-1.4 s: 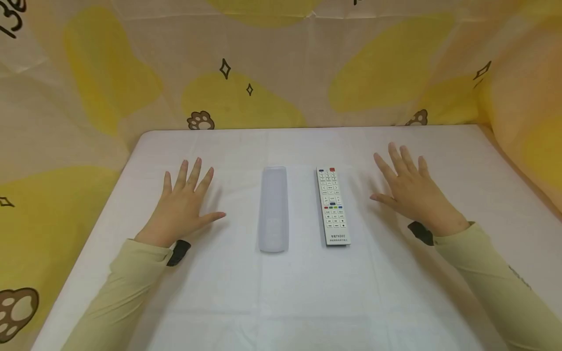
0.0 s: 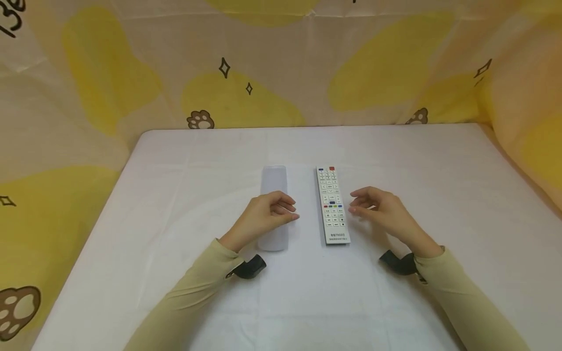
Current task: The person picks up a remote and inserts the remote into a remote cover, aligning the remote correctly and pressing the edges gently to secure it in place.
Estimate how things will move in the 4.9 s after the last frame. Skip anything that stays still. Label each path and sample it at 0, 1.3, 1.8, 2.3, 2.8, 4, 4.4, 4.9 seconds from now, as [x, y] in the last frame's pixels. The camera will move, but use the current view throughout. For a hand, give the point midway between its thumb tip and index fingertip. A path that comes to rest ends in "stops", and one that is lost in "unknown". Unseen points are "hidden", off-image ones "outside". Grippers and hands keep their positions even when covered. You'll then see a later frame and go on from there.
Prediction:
left hand: [292, 212] [321, 229] [322, 230] [324, 230] [322, 230] [322, 223] stops
right hand: [349, 204] [342, 218] [342, 220] [342, 221] [342, 222] [340, 216] stops

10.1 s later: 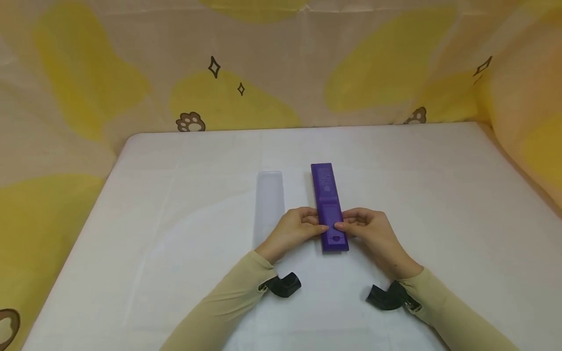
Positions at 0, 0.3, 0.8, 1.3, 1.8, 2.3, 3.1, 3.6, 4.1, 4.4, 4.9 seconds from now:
left hand: [321, 223] [319, 222] [320, 221] [319, 224] [319, 222] [319, 223] [319, 222] [306, 219] [263, 215] [251, 214] [253, 222]
right hand: [335, 222] [333, 224] [334, 222] [336, 224] [335, 223] [336, 225] [337, 225] [335, 221] [306, 222] [284, 220] [281, 229]

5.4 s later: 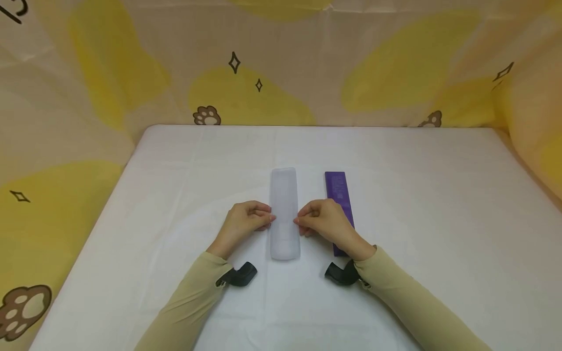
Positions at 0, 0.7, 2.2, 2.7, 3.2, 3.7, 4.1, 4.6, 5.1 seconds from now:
left hand: [269, 215] [272, 214] [280, 220] [283, 219] [281, 218] [280, 211] [277, 213] [282, 216] [281, 210]
right hand: [293, 221] [296, 219] [291, 218] [283, 227] [289, 220] [296, 211] stops

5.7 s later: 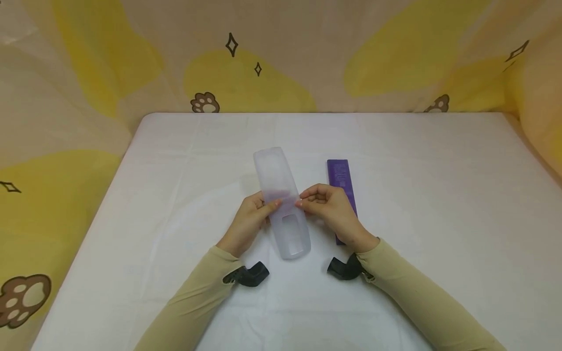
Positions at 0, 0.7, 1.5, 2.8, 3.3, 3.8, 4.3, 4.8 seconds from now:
right hand: [295, 202] [345, 206] [351, 210] [347, 215] [345, 213] stops

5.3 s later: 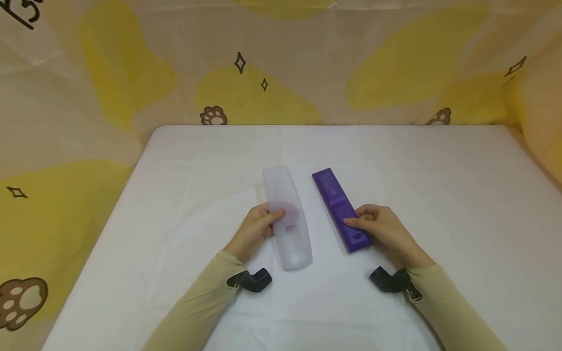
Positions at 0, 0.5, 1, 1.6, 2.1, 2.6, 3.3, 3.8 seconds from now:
white and purple remote control: [341, 209] [341, 208] [341, 208] [341, 208] [344, 206] [345, 204] [338, 212] [332, 220]
translucent silicone remote cover: [288, 216] [288, 216] [288, 216] [287, 216] [287, 215] [286, 214] [278, 204] [271, 198]
left hand: [283, 210] [283, 210] [284, 210] [283, 210] [283, 209] [280, 207] [272, 200] [266, 194]
right hand: [346, 222] [346, 222] [347, 221] [346, 222] [350, 221] [350, 219] [345, 224] [339, 233]

